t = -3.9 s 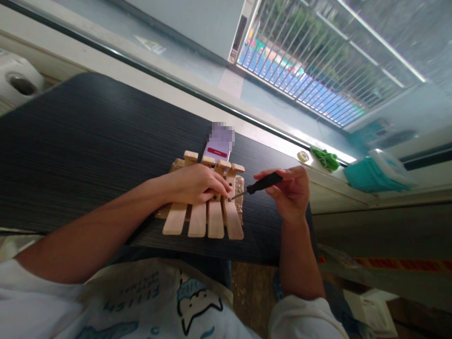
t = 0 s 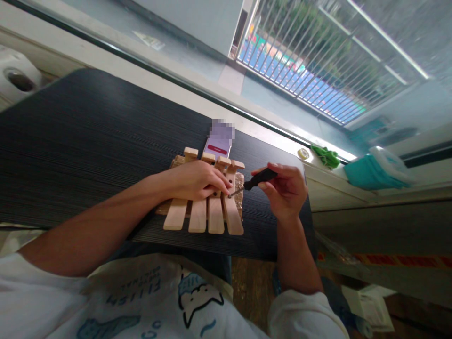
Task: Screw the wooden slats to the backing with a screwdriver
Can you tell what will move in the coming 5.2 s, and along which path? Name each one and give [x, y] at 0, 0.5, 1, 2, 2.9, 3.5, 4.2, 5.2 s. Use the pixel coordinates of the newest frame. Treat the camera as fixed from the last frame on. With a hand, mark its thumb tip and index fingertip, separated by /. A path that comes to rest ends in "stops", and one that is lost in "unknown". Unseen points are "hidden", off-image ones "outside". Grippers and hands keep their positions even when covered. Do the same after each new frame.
right hand: [257, 184]/[268, 167] [257, 184]/[269, 168] [255, 184]/[274, 170] [269, 182]/[270, 172] [264, 179]/[275, 167] [260, 179]/[276, 169] [263, 184]/[273, 170] [261, 186]/[268, 169]

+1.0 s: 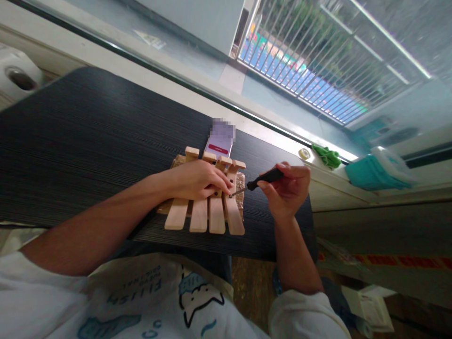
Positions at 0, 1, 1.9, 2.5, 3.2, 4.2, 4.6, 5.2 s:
right hand: [256, 184]/[276, 170] [270, 182]/[272, 172] [266, 179]/[277, 167] [262, 179]/[277, 169] [265, 184]/[275, 170] [262, 185]/[270, 169] [261, 189]/[272, 171] [258, 186]/[273, 170]

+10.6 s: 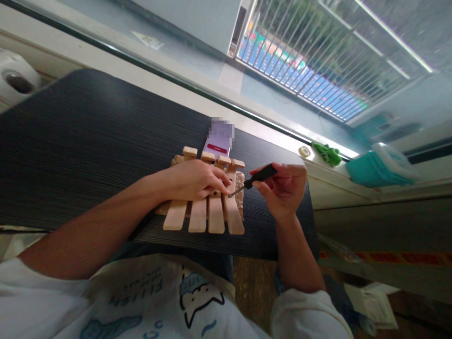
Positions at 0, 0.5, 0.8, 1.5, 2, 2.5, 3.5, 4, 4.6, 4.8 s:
right hand: [250, 185]/[274, 168] [251, 185]/[276, 171] [249, 184]/[278, 169] [258, 186]/[273, 170] [263, 187]/[275, 176] [265, 187]/[273, 178] [255, 186]/[279, 175] [254, 181]/[283, 174] [260, 186]/[277, 173] [260, 186]/[273, 176]

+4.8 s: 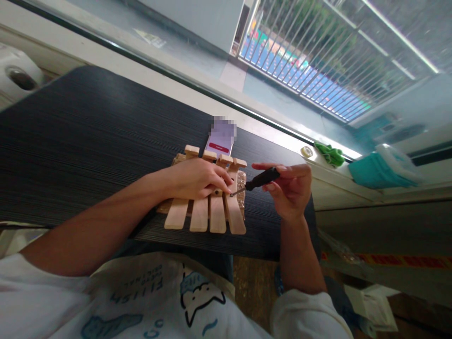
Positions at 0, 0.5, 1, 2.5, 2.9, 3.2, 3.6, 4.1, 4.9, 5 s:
right hand: [263, 185]/[277, 176] [263, 189]/[268, 171] [260, 186]/[277, 169] [260, 190]/[272, 173] [259, 190]/[267, 177] [260, 189]/[270, 175] [259, 183]/[274, 167] [257, 183]/[277, 169] [252, 182]/[283, 170] [251, 184]/[280, 171]

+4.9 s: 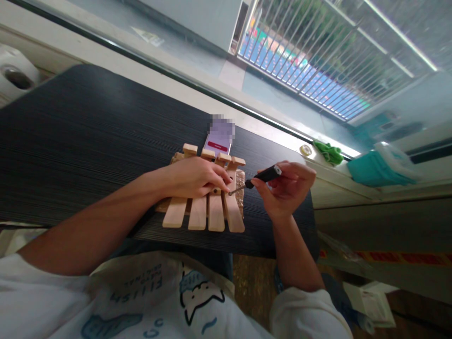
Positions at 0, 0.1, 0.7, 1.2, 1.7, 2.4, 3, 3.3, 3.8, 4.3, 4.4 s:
right hand: [250, 181]/[281, 168] [249, 182]/[278, 169] [260, 185]/[270, 173] [263, 186]/[272, 175] [262, 181]/[266, 164] [258, 180]/[274, 163] [256, 178]/[272, 167] [257, 179]/[272, 167] [263, 183]/[271, 165] [259, 183]/[268, 166] [259, 183]/[266, 167]

